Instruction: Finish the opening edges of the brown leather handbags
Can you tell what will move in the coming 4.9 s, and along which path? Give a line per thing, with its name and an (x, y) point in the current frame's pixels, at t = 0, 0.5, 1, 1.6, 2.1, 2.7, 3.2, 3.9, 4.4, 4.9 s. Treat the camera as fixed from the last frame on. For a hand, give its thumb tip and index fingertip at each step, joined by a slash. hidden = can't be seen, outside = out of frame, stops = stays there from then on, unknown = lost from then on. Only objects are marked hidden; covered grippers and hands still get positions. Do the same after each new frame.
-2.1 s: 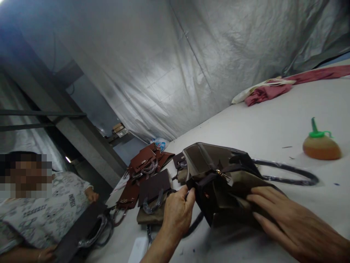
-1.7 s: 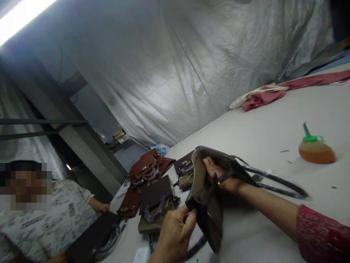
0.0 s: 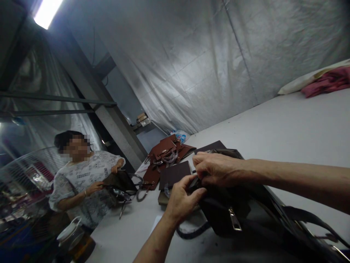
dark brown leather handbag with olive lining: (241, 206) (240, 206) (246, 204) (246, 205) (239, 202) (239, 198) (238, 199) (254, 205) stops
left hand: (204, 189)/(202, 178) (202, 183)/(207, 183) (199, 186)/(204, 189) (200, 187)/(204, 192) (209, 172)/(211, 173) (213, 174)/(215, 176) (218, 166)/(213, 167) (213, 164)/(214, 165) (214, 164)/(217, 160) (214, 165)/(217, 159)
right hand: (206, 180)/(205, 182) (201, 175)/(206, 179) (217, 164)/(220, 165) (215, 162)/(215, 165) unknown

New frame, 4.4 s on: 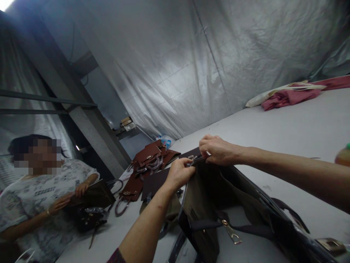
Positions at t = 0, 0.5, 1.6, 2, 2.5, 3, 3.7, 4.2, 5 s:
dark brown leather handbag with olive lining: (230, 208) (231, 209) (231, 208) (231, 209) (229, 196) (229, 194) (227, 194) stops
left hand: (196, 170)/(198, 166) (196, 171)/(199, 164) (195, 172)/(199, 165) (197, 165)/(195, 166) (185, 173)/(184, 164) (210, 172)/(210, 165) (205, 160)/(205, 161) (203, 159)/(203, 162) (202, 161)/(200, 162)
right hand: (209, 160)/(206, 161) (208, 159)/(204, 161) (207, 158)/(205, 161) (204, 158)/(200, 158) (238, 170)/(226, 154) (239, 165)/(231, 155) (233, 159)/(229, 155) (230, 156)/(229, 158) (208, 160)/(212, 161)

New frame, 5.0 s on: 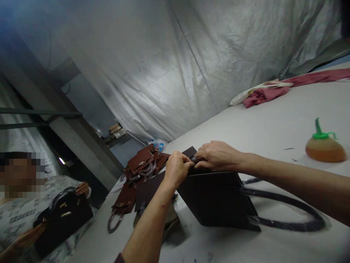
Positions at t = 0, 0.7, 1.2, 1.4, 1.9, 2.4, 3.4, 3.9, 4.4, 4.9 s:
dark brown leather handbag with olive lining: (216, 196) (217, 202) (216, 201) (220, 199) (222, 201) (222, 204) (223, 203) stops
left hand: (191, 164)/(190, 166) (183, 165)/(183, 168) (188, 168)/(182, 161) (184, 182)/(179, 169) (185, 181)/(182, 172) (186, 183)/(180, 174) (184, 180)/(183, 177) (183, 175)/(180, 177) (183, 176)/(179, 177) (186, 172)/(185, 174)
right hand: (197, 163)/(202, 164) (201, 160)/(203, 164) (194, 164)/(190, 166) (197, 163)/(193, 166) (199, 163)/(192, 166) (187, 168)/(185, 172) (187, 165)/(189, 170) (186, 163)/(183, 161) (191, 165)/(187, 169) (190, 167)/(185, 171)

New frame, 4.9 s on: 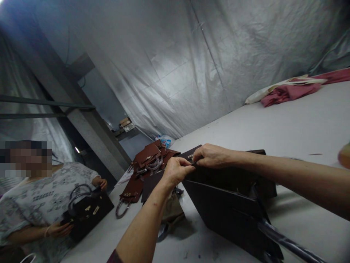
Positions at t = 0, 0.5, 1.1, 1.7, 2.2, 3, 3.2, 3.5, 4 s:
left hand: (195, 169)/(193, 170) (195, 180)/(192, 172) (193, 181)/(192, 174) (194, 182)/(191, 175) (196, 181)/(193, 175) (199, 180)/(192, 175) (198, 180)/(193, 176) (199, 180)/(193, 175) (199, 171)/(191, 175)
right hand: (200, 164)/(194, 168) (202, 169)/(194, 169) (201, 163)/(199, 166) (198, 171)/(201, 169) (200, 168)/(204, 174) (203, 172)/(206, 177) (204, 173)/(206, 177) (203, 174)/(204, 179) (202, 172)/(202, 176)

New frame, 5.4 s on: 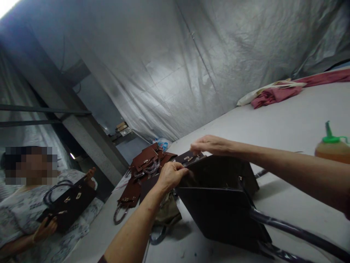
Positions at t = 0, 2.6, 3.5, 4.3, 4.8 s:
dark brown leather handbag with olive lining: (220, 199) (236, 212) (241, 222) (240, 215) (240, 212)
left hand: (187, 170)/(186, 177) (184, 202)/(186, 198) (188, 198)/(191, 196) (190, 189)/(195, 194) (188, 189)/(191, 199)

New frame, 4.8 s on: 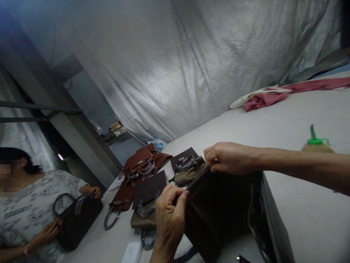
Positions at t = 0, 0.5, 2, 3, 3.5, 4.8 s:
dark brown leather handbag with olive lining: (235, 213) (235, 214) (233, 212) (233, 207) (233, 207) (225, 193)
left hand: (184, 190)/(186, 201) (194, 193)/(187, 198) (191, 173)/(191, 177) (200, 170)/(204, 161) (202, 166)/(208, 161) (194, 163)/(193, 165)
right hand: (215, 169)/(216, 172) (214, 168)/(216, 172) (205, 153)/(203, 153) unknown

